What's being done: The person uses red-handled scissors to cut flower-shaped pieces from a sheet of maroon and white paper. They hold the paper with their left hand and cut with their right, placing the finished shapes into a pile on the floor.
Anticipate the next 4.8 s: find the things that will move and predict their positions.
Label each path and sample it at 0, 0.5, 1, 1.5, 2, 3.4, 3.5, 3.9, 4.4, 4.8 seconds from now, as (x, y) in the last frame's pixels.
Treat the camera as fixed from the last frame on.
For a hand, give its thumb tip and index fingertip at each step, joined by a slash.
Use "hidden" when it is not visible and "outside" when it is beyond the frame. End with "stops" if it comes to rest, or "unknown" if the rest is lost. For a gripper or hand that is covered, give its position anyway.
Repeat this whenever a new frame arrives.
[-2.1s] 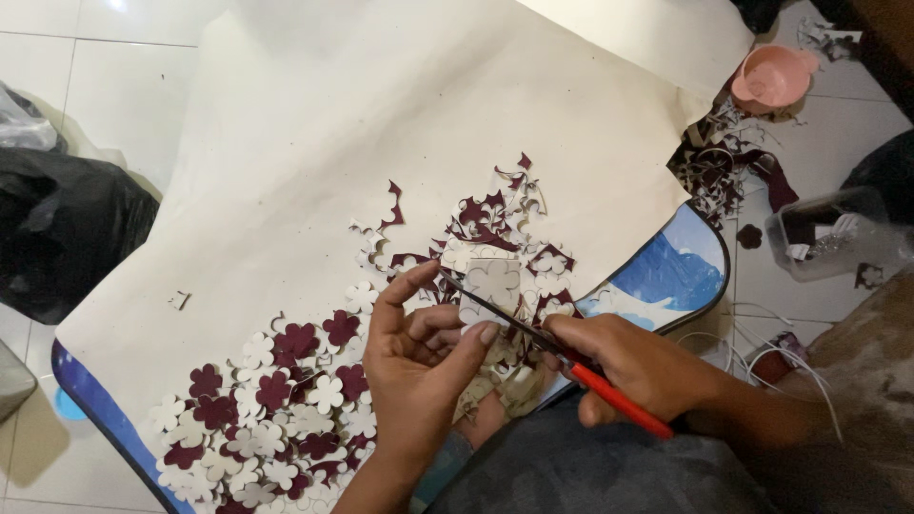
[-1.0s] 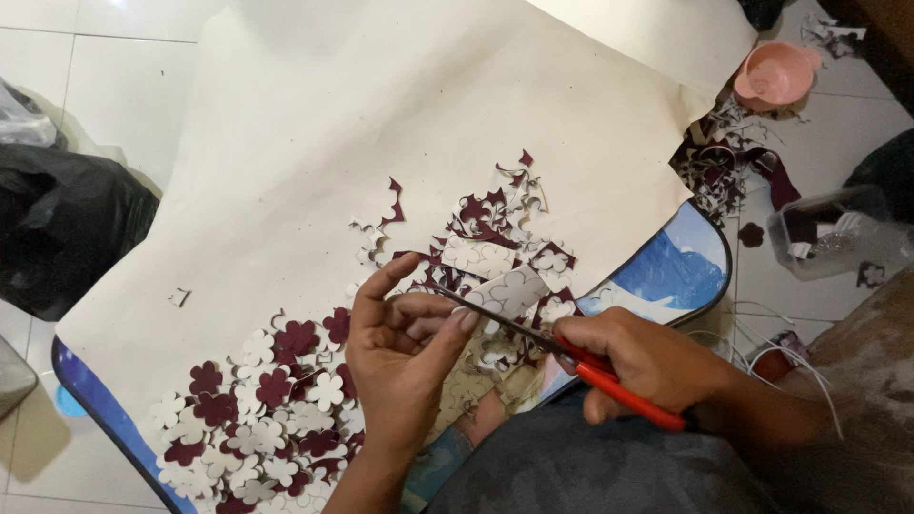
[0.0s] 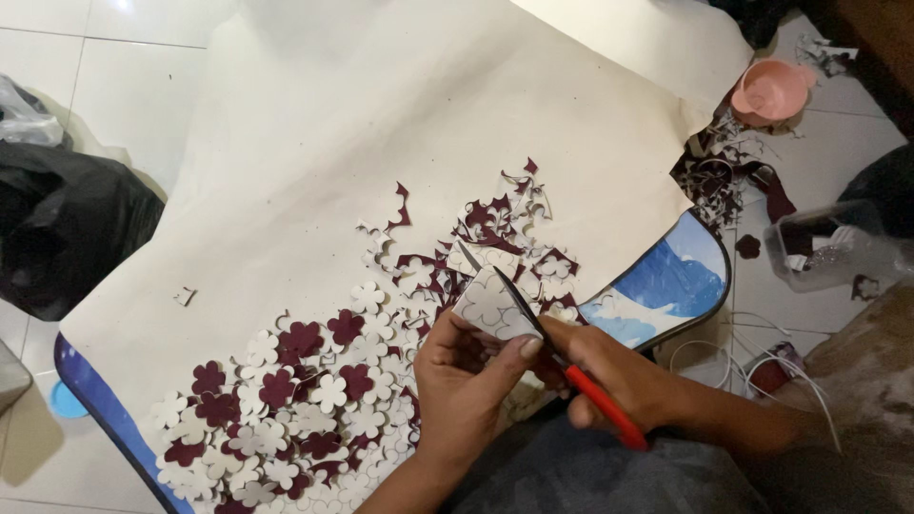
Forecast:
white and maroon paper piece with flower outlines: (494, 306) (491, 305) (506, 309) (513, 303) (510, 307) (510, 321) (507, 321) (503, 321) (531, 300) (527, 288)
left hand: (524, 345)/(508, 329) (505, 332)/(487, 312) (515, 340)/(494, 307) (494, 330)/(469, 293) (471, 319)/(445, 286) (479, 335)/(441, 288) (475, 335)/(437, 286) (471, 327)/(433, 280) (510, 340)/(485, 311) (511, 338)/(501, 342)
right hand: (584, 409)/(526, 360) (571, 407)/(544, 363) (599, 406)/(545, 359) (601, 405)/(560, 374) (599, 408)/(578, 383) (607, 418)/(566, 375) (605, 418)/(578, 379) (602, 416)/(587, 382) (595, 409)/(521, 356) (590, 414)/(498, 351)

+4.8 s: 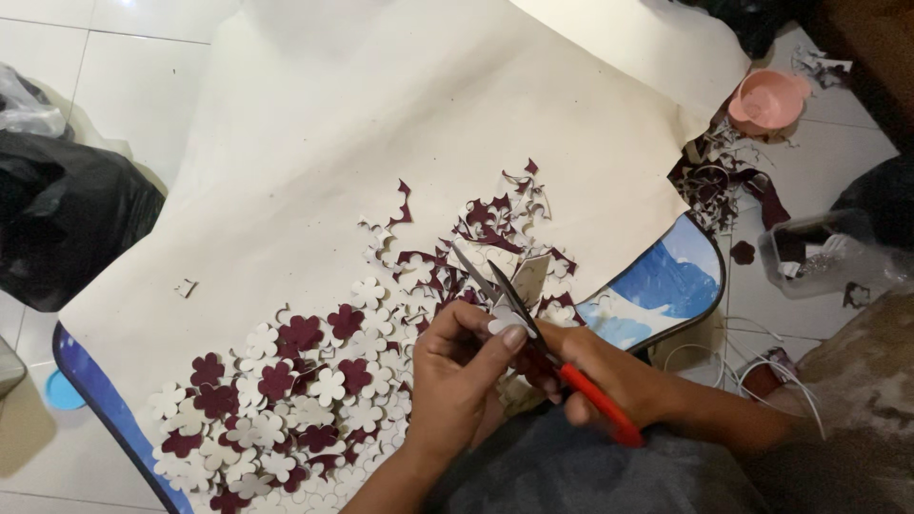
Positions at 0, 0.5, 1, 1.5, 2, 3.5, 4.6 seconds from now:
red-handled scissors: (550, 357) (548, 354) (548, 355) (554, 353) (556, 355) (561, 355) (555, 289)
white and maroon paper piece with flower outlines: (527, 284) (521, 279) (520, 284) (534, 292) (535, 289) (516, 313) (483, 269)
white paper flower cutout: (507, 323) (507, 316) (503, 318) (513, 328) (504, 330) (473, 315) hidden
left hand: (511, 333)/(500, 338) (508, 331)/(493, 317) (500, 324)/(484, 308) (512, 337)/(498, 313) (498, 336)/(490, 314) (462, 313)/(447, 292) (368, 322)/(334, 291)
right hand: (589, 405)/(497, 348) (583, 396)/(518, 362) (574, 397)/(506, 346) (587, 403)/(503, 315) (591, 399)/(549, 368) (592, 398)/(573, 380) (607, 303)/(558, 340)

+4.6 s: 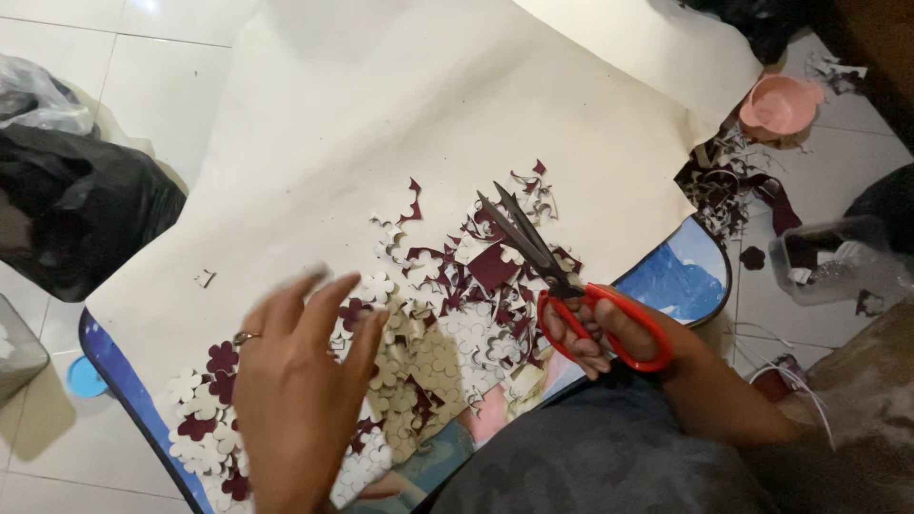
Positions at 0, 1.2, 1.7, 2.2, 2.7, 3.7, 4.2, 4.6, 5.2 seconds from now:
red-handled scissors: (563, 288) (564, 273) (564, 283) (558, 326) (541, 338) (546, 340) (555, 344) (560, 350) (566, 350)
white and maroon paper piece with flower outlines: (491, 267) (504, 255) (501, 265) (462, 284) (455, 274) (477, 284) (473, 288) (482, 302) (482, 303)
left hand: (378, 315)/(346, 285) (510, 278)/(500, 258) (497, 277)/(493, 264) (449, 294)/(419, 251) (445, 304)/(436, 270) (470, 309)/(449, 274) (460, 304)/(433, 268) (478, 320)/(445, 272) (476, 315)/(435, 257)
right hand: (614, 302)/(564, 339) (585, 291)/(569, 332) (594, 303)/(569, 338) (583, 371)/(538, 348) (540, 386)/(514, 342) (558, 384)/(532, 353) (577, 389)/(558, 364) (580, 399)/(550, 358) (589, 398)/(567, 371)

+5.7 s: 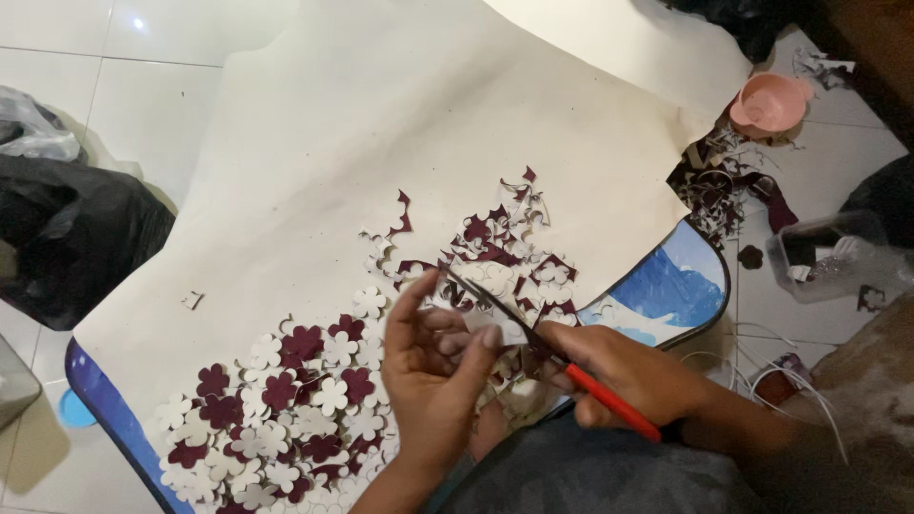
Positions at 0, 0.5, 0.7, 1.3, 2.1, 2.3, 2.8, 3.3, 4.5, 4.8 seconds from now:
white and maroon paper piece with flower outlines: (486, 317) (490, 323) (489, 323) (496, 329) (483, 323) (481, 324) (474, 320) (485, 337) (476, 317) (482, 314)
left hand: (489, 337)/(438, 276) (510, 345)/(471, 292) (508, 342)/(468, 288) (513, 351)/(462, 284) (488, 337)/(439, 270) (480, 335)/(430, 269) (482, 331)/(424, 267) (501, 354)/(434, 268) (461, 333)/(378, 284) (476, 333)/(416, 279)
right hand: (582, 409)/(532, 361) (579, 411)/(528, 365) (578, 410)/(539, 372) (596, 413)/(535, 353) (602, 404)/(558, 386) (599, 405)/(563, 389) (584, 407)/(558, 387) (588, 421)/(540, 373) (594, 412)/(569, 390) (592, 412)/(559, 383)

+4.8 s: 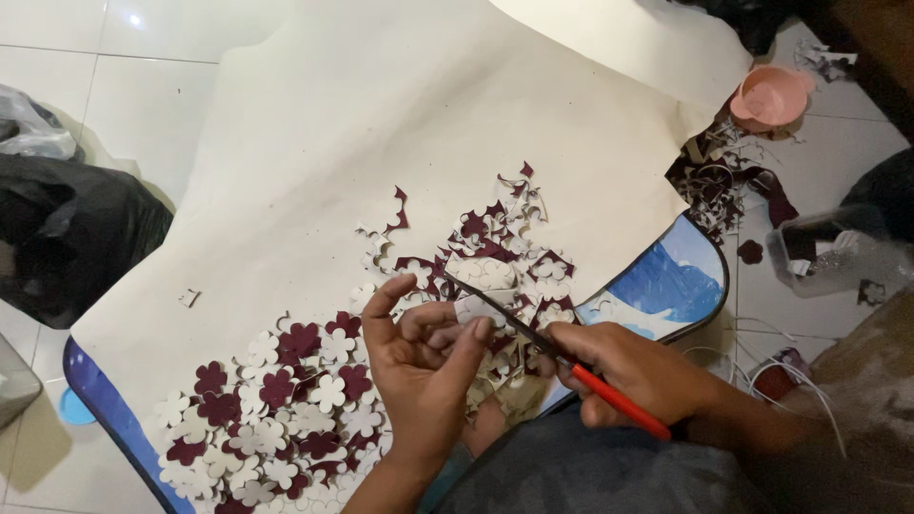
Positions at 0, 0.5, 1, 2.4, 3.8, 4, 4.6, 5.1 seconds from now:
white and maroon paper piece with flower outlines: (481, 310) (492, 317) (496, 319) (508, 323) (506, 331) (501, 331) (487, 325) (482, 326)
left hand: (475, 329)/(414, 275) (486, 336)/(421, 277) (488, 335)/(427, 275) (508, 345)/(476, 295) (505, 343)/(474, 302) (499, 341)/(469, 303) (482, 334)/(450, 291) (486, 335)/(441, 282)
right hand: (591, 408)/(558, 378) (595, 420)/(546, 361) (596, 421)/(544, 362) (592, 412)/(545, 369) (595, 413)/(541, 367) (598, 413)/(544, 365) (613, 412)/(576, 384) (597, 416)/(561, 380)

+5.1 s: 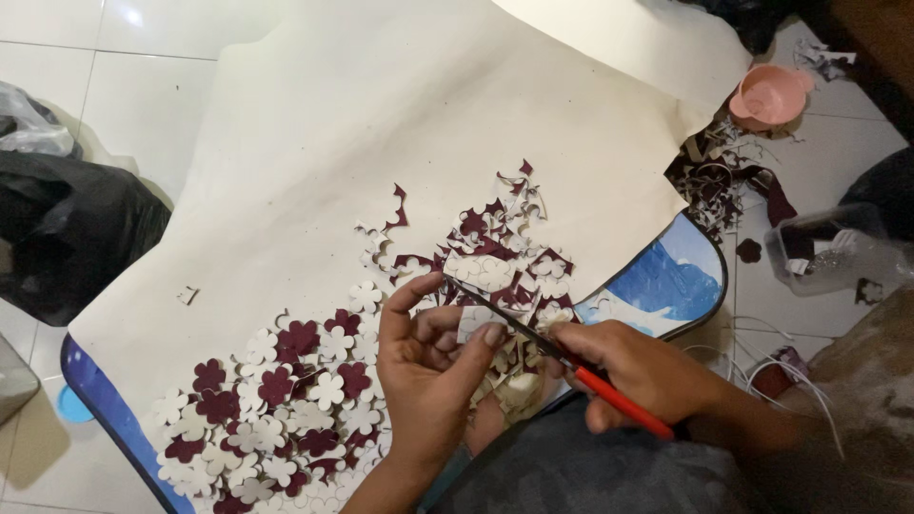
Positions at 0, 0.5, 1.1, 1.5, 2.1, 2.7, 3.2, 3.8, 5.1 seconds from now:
red-handled scissors: (568, 360) (572, 363) (572, 366) (573, 365) (555, 364) (548, 360) (555, 362) stops
white and maroon paper piece with flower outlines: (481, 324) (491, 334) (486, 320) (489, 318) (499, 327) (506, 323) (509, 335) (499, 331) (479, 323)
left hand: (486, 333)/(441, 280) (498, 344)/(450, 278) (481, 333)/(425, 269) (471, 328)/(417, 263) (502, 338)/(472, 295) (516, 341)/(491, 312) (510, 344)/(496, 318) (499, 339)/(483, 310) (486, 334)/(451, 287)
right hand: (596, 414)/(559, 379) (601, 423)/(538, 355) (605, 421)/(568, 380) (602, 421)/(577, 382) (590, 414)/(512, 357) (574, 412)/(515, 359) (586, 417)/(507, 323) (595, 406)/(543, 371) (588, 415)/(537, 363)

